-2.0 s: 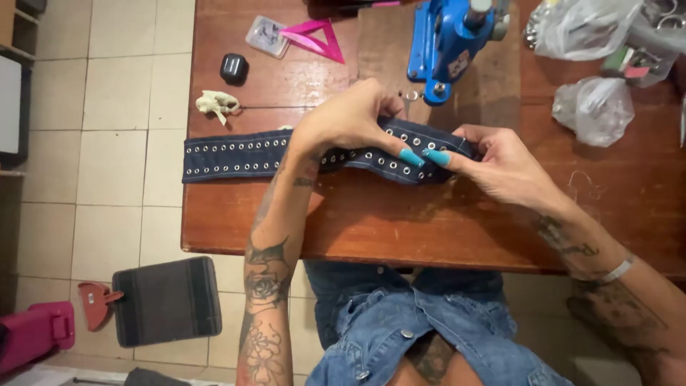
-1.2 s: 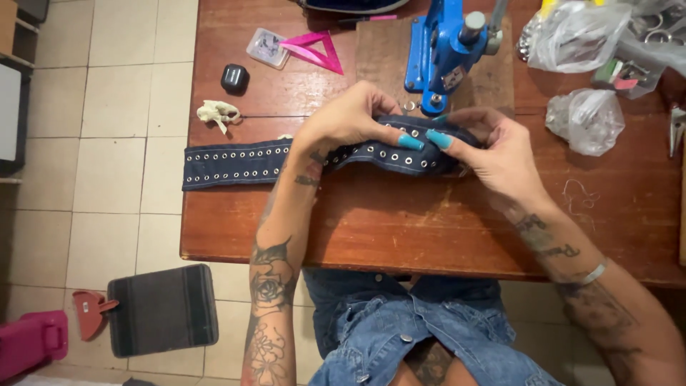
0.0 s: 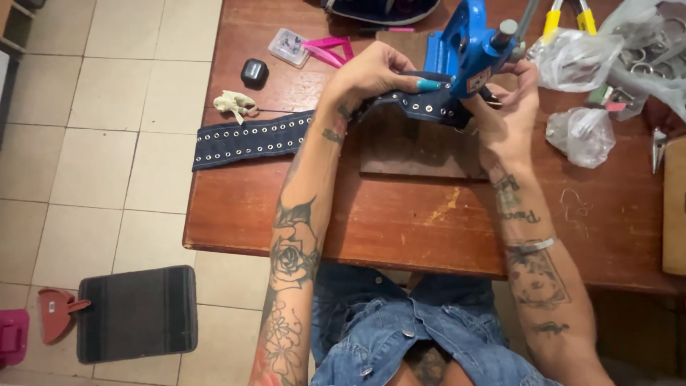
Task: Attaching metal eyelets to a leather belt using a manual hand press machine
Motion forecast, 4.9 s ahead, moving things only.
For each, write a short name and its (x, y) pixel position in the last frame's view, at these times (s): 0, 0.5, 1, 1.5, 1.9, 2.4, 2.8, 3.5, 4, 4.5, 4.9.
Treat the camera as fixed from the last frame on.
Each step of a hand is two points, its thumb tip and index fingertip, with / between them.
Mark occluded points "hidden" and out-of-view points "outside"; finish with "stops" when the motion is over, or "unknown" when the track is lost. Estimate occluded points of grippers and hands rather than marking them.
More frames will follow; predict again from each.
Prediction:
dark denim belt with eyelets: (354, 114) (353, 113) (354, 115) (343, 124) stops
small metal eyelet: hidden hidden hidden hidden hidden hidden hidden hidden hidden (585, 63) (541, 79)
left hand: (421, 88)/(419, 87) (418, 89)/(416, 85) (416, 95)/(412, 90) (458, 119)/(462, 77) (427, 115)/(443, 89) stops
right hand: (457, 84)/(497, 64) (456, 94)/(485, 64) (454, 91)/(484, 52) (464, 93)/(483, 53) (465, 89)/(480, 68) (612, 114)/(625, 106) (628, 80)/(631, 57) (580, 79)/(574, 56) (561, 97)/(576, 78) (589, 66)/(598, 49) (603, 43)/(614, 43)

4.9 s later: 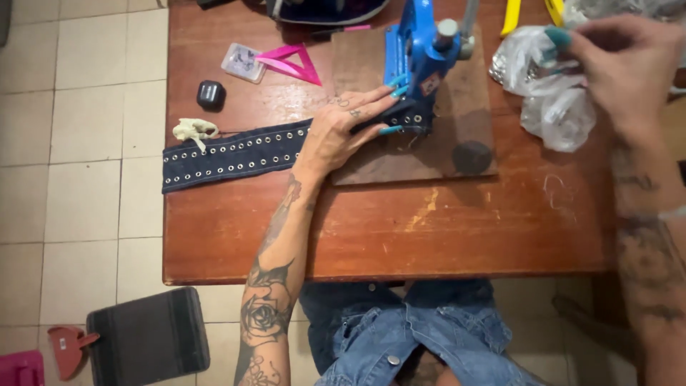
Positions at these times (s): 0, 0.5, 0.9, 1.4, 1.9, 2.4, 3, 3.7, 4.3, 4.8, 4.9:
small metal eyelet: (498, 75) (439, 105) hidden hidden hidden hidden hidden hidden (429, 190) (434, 186) (433, 185)
left hand: (387, 126)/(396, 97) (385, 127)/(393, 97) (384, 128)/(392, 101) (384, 128)/(391, 102) (381, 129)/(391, 104) (382, 131)/(392, 104) (380, 127)/(386, 95) (384, 126)/(371, 88) (421, 181)/(434, 197) (435, 176)/(452, 185) (429, 178)/(447, 189)
right hand: (561, 28)/(572, 27) (456, 104)/(454, 95) (441, 100)/(447, 98) (430, 98)/(435, 89) (419, 99)/(420, 90) (415, 102)/(413, 90) (419, 104)/(421, 85) (459, 98)/(453, 100) (429, 190)/(437, 185) (439, 188)/(449, 186) (439, 187)/(454, 185)

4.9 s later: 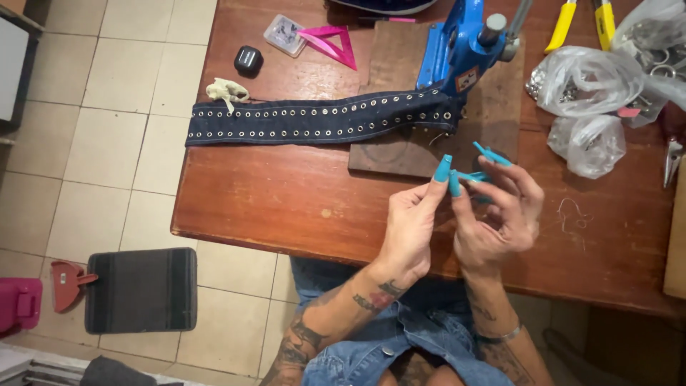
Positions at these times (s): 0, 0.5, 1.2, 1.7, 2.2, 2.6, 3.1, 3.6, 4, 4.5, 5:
left hand: (447, 172)/(462, 186) (442, 177)/(454, 187) (419, 169)/(456, 181) (433, 117)/(432, 74) (447, 125)/(432, 89) (452, 127)/(439, 94) (446, 130)/(440, 95) stops
right hand: (456, 181)/(471, 181) (448, 189)/(459, 179) (444, 178)/(450, 174) (476, 94)/(482, 87) (456, 97)/(467, 75) (456, 95)/(464, 79) (455, 97)/(466, 81) (458, 91)/(460, 90) (455, 85)/(456, 82) (456, 87)/(460, 83) (449, 88)/(467, 77)

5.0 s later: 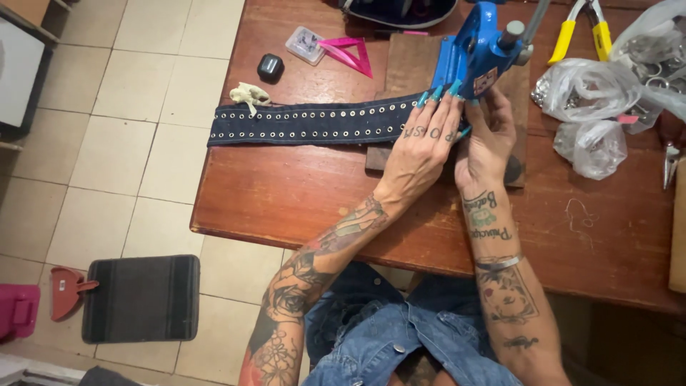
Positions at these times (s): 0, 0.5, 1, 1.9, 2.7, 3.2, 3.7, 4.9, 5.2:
left hand: (462, 131)/(460, 101) (461, 137)/(459, 101) (452, 143)/(459, 101) (448, 134)/(456, 103) (447, 131)/(457, 104) (446, 130)/(459, 104) (449, 132)/(462, 100) (445, 126)/(458, 100) (443, 128)/(455, 101)
right hand: (467, 92)/(484, 82) (465, 99)/(470, 93) (482, 97)/(484, 96) (475, 101)/(487, 87) (470, 103)/(474, 101) (468, 105)/(473, 93) (510, 109)/(517, 94) (482, 100)/(485, 99) (472, 94)/(477, 101)

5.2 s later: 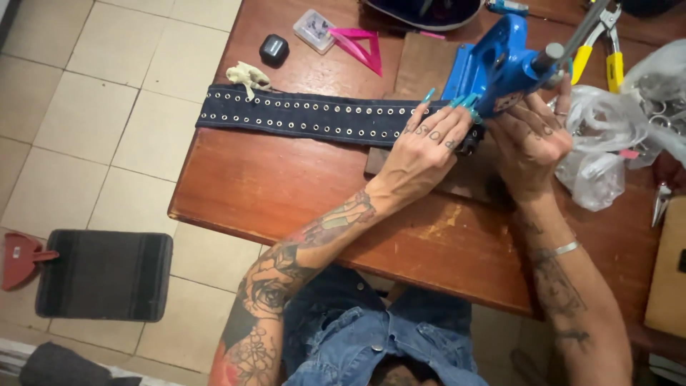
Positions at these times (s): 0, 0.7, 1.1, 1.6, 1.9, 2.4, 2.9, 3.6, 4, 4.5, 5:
metal lever of blue hand press: (585, 28) (585, 28) (585, 28) (585, 28) (585, 28) (585, 28) (585, 28) (585, 28) (585, 28) (585, 28) (609, 76)
left hand: (452, 141)/(470, 114) (452, 141)/(473, 115) (459, 139)/(475, 114) (462, 138)/(475, 110) (467, 143)/(477, 110) (464, 146)/(473, 112) (454, 146)/(474, 113) (452, 145)/(471, 113) (448, 145)/(470, 114) (446, 138)/(471, 108) (435, 138)/(468, 114)
right hand: (489, 110)/(492, 118) (478, 117)/(484, 118) (478, 119)/(481, 117) (485, 126)/(484, 118) (487, 122)/(485, 112) (493, 130)/(477, 115) (488, 132)/(478, 114) (492, 129)/(477, 113) (494, 126)/(485, 114) unknown

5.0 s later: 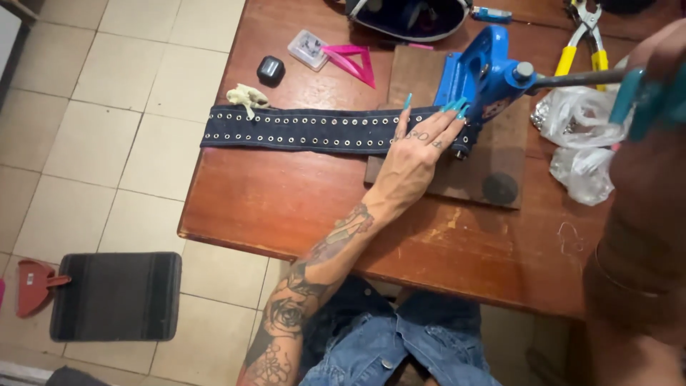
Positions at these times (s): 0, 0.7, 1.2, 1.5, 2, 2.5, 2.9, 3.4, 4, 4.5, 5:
dark denim belt with eyelets: (339, 131) (339, 130) (342, 125) (343, 123) (349, 124) (354, 120) (359, 129) (372, 123) (379, 152) (376, 172) (363, 179)
metal lever of blue hand press: (587, 78) (574, 92) (528, 137) (538, 127) (637, 26) (614, 30) (603, 32) stops
left hand: (432, 143)/(461, 118) (432, 137)/(445, 111) (427, 134)/(445, 105) (429, 135)/(445, 106) (425, 131)/(445, 102) (431, 123)/(451, 98) (436, 121)/(462, 99) (441, 125)/(465, 105) (456, 171)/(467, 155) (463, 196)/(472, 184) (446, 207)/(454, 185)
right hand: outside/(646, 79) outside/(631, 143) (494, 270)/(483, 274) (499, 284)/(477, 272) (615, 62)/(647, 19) unknown

